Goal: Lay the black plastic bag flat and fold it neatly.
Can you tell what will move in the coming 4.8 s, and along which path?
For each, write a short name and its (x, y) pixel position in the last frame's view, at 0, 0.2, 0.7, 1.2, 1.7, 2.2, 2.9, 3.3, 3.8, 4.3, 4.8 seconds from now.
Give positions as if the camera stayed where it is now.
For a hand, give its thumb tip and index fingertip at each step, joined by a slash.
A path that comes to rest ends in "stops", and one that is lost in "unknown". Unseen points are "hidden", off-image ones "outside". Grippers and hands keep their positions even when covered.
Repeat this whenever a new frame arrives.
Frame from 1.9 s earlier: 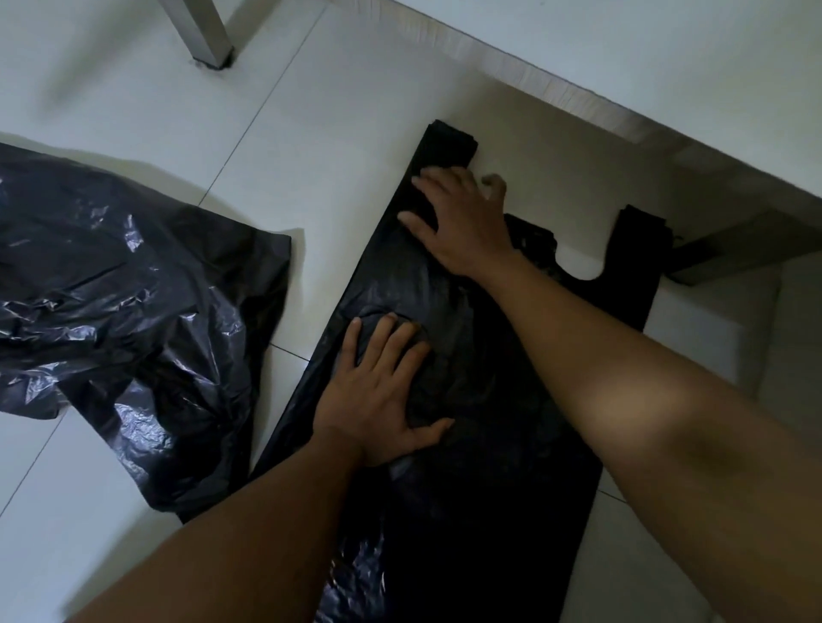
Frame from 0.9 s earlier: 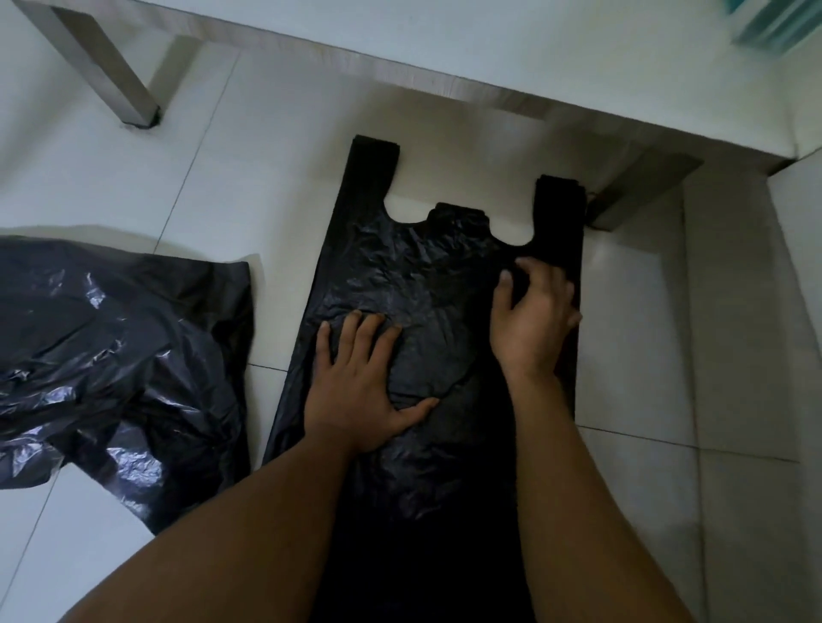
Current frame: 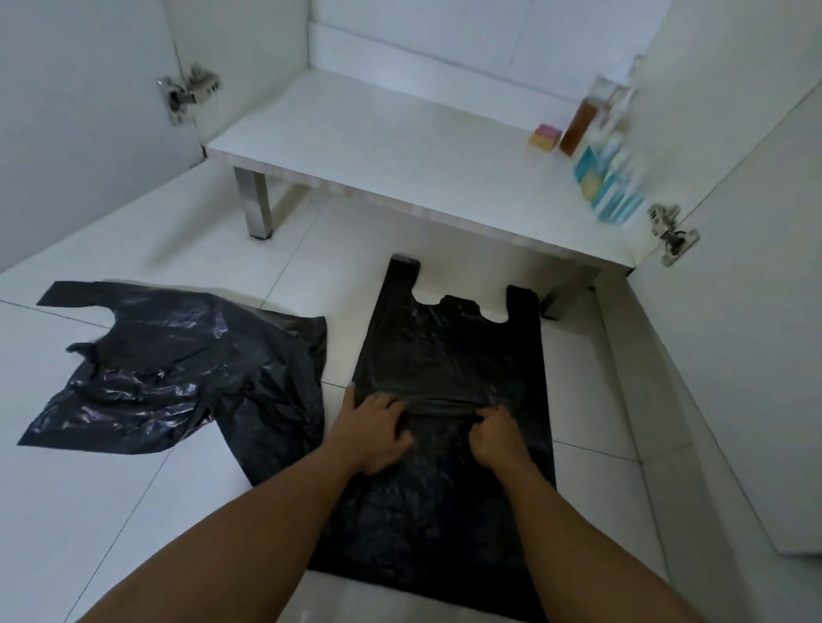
crumpled black plastic bag: (193, 372) (193, 372) (203, 373) (225, 351) (217, 304) (255, 267) (337, 230) (495, 319) (455, 403) (451, 429) (444, 439)
left hand: (410, 426)/(405, 395) (361, 385)/(346, 346) (242, 401)/(228, 420) (168, 361)/(163, 377) (125, 242)/(107, 273) (98, 242)/(95, 247) (213, 172)/(190, 128) (417, 291)/(410, 252) (379, 430)/(368, 384) (371, 430)/(372, 416) (365, 458)/(367, 424)
right hand: (483, 424)/(477, 419) (496, 384)/(485, 378) (291, 383)/(298, 356) (298, 326)/(307, 334) (303, 256)/(302, 250) (328, 224)/(349, 225) (462, 214)/(458, 170) (618, 364)/(637, 320) (545, 480)/(535, 468) (555, 484)/(548, 474) (533, 538)/(562, 501)

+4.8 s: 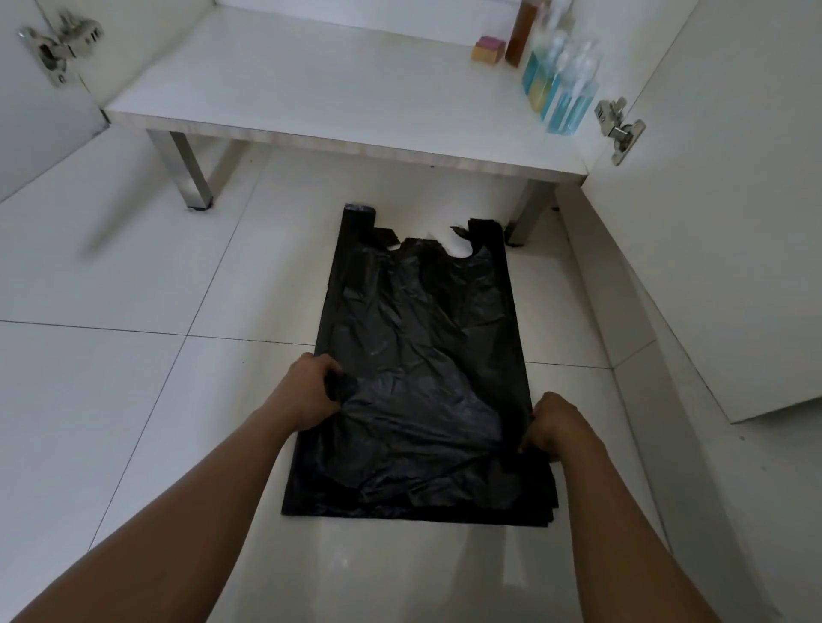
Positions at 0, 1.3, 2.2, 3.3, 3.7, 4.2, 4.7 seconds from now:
crumpled black plastic bag: (421, 379) (421, 375) (423, 373) (431, 328) (428, 324) (421, 324) (421, 319)
left hand: (340, 408)/(338, 375) (421, 452)/(391, 394) (412, 333)/(390, 320) (422, 343)/(391, 311) (420, 345)/(391, 317) stops
right hand: (512, 454)/(539, 416) (531, 413)/(537, 402) (432, 325)/(430, 315) (476, 245)/(490, 232) (477, 241)/(491, 231) (376, 247)/(368, 244) (355, 266)/(351, 262)

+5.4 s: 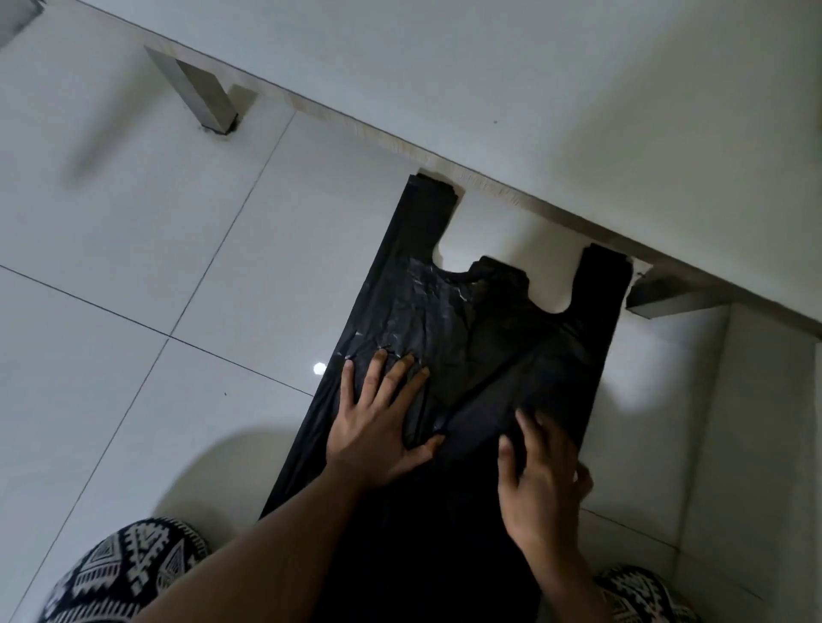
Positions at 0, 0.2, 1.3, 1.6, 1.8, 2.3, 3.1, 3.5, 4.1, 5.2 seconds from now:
crumpled black plastic bag: (456, 424) (454, 425) (439, 417) (436, 416) (430, 416) (431, 409) (430, 406) (436, 416) (433, 424) (428, 432)
left hand: (442, 439)/(421, 373) (441, 426)/(420, 356) (326, 367)/(331, 366) (342, 341)/(311, 331) (374, 266)/(335, 242) (396, 225)/(372, 202) (409, 228)/(397, 201) (401, 239)/(408, 219) (395, 284)/(398, 292) (369, 267)/(381, 259)
right hand: (504, 441)/(513, 418) (489, 454)/(507, 421) (547, 425)/(545, 424) (565, 403)/(578, 394) (595, 312)/(609, 304) (572, 297)/(586, 299) (562, 294)/(566, 294) (569, 323)/(581, 308) (594, 281)/(595, 289) (563, 347)/(563, 337)

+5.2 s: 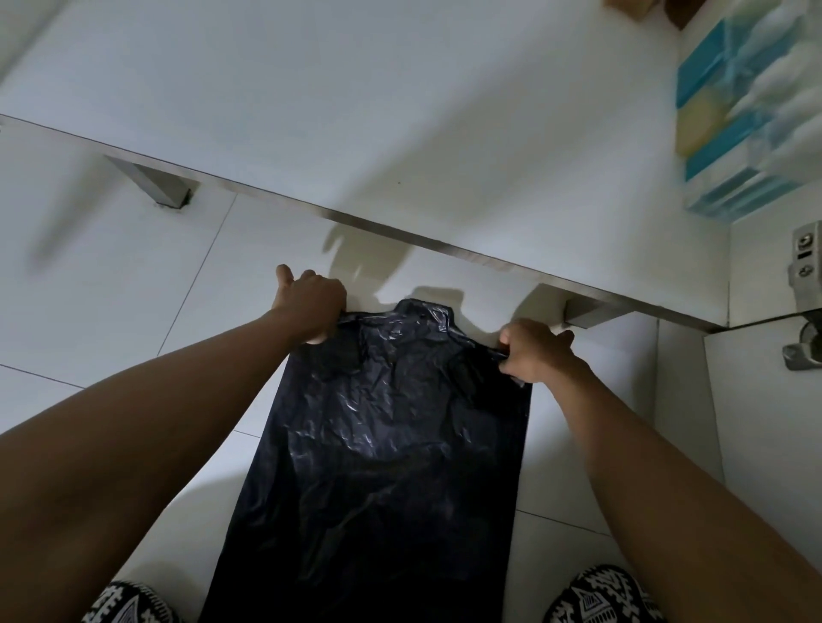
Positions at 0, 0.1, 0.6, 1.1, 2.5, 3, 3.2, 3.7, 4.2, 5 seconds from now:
crumpled black plastic bag: (392, 462) (390, 455) (397, 441) (393, 479) (400, 470) (398, 462) (398, 462) (391, 469) (396, 385) (413, 439)
left hand: (321, 313)/(333, 304) (315, 306)/(326, 302) (308, 284)/(316, 279) (304, 427)/(308, 409) (393, 383)/(393, 337) (380, 390)/(362, 339) (380, 385)/(364, 337) (328, 353)/(350, 302) (318, 275)/(322, 260) (312, 511)/(310, 491)
right hand: (509, 364)/(507, 355) (501, 349)/(508, 347) (526, 334)/(522, 318) (505, 456)/(498, 440) (410, 378)/(418, 340) (468, 381)/(492, 348) (466, 379)/(490, 347) (505, 380)/(492, 346) (523, 307)/(516, 288) (522, 515)/(503, 495)

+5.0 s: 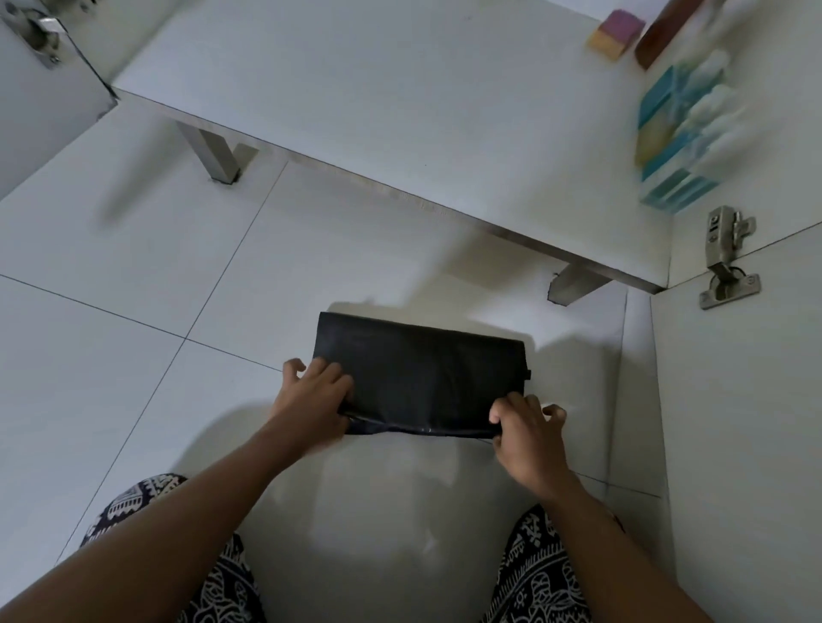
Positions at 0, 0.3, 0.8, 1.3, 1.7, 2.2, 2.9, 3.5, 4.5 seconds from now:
crumpled black plastic bag: (421, 376) (423, 382) (421, 379) (420, 378) (420, 376) (424, 379) (430, 374) (302, 191) (224, 20)
left hand: (337, 427)/(337, 409) (383, 416)/(364, 395) (423, 387)/(411, 344) (421, 381)/(411, 339) (405, 358)/(391, 318) (350, 360)/(314, 346) (344, 358)/(345, 349) (220, 260)/(215, 240) (159, 61)/(154, 72)
right hand: (507, 443)/(493, 425) (481, 409)/(484, 396) (429, 372)/(447, 338) (429, 370)/(446, 335) (434, 354)/(450, 324) (503, 367)/(531, 364) (514, 369)/(515, 367) (365, 79)/(366, 63) (237, 48)/(250, 42)

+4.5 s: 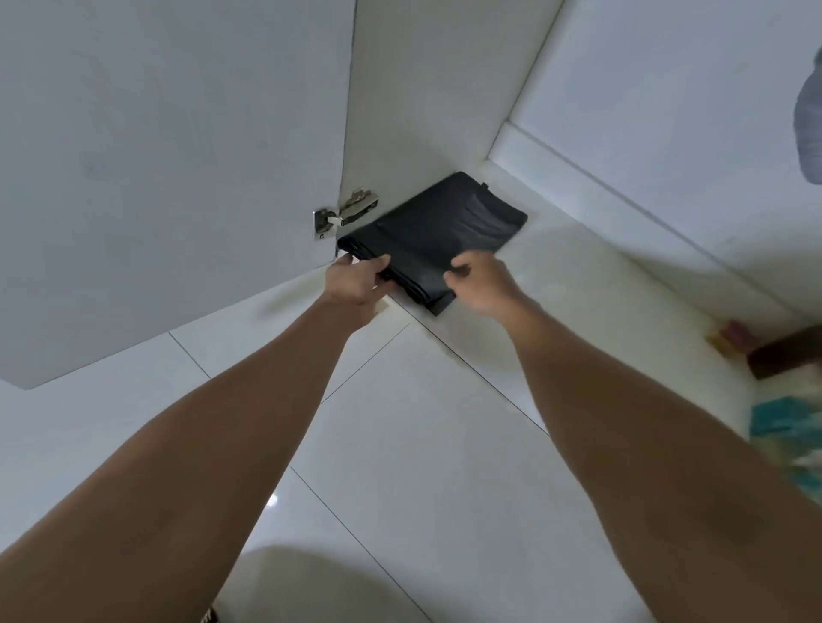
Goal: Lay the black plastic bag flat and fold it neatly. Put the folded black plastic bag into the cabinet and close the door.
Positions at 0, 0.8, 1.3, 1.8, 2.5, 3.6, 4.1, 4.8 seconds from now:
light wood cabinet door: (161, 167) (161, 167) (161, 167) (42, 187) outside hidden (735, 506) outside
left hand: (390, 265)/(377, 261) (390, 322)/(380, 280) (363, 330)/(345, 263) unknown
right hand: (446, 273)/(451, 265) (436, 340)/(445, 296) (506, 386)/(525, 320) unknown

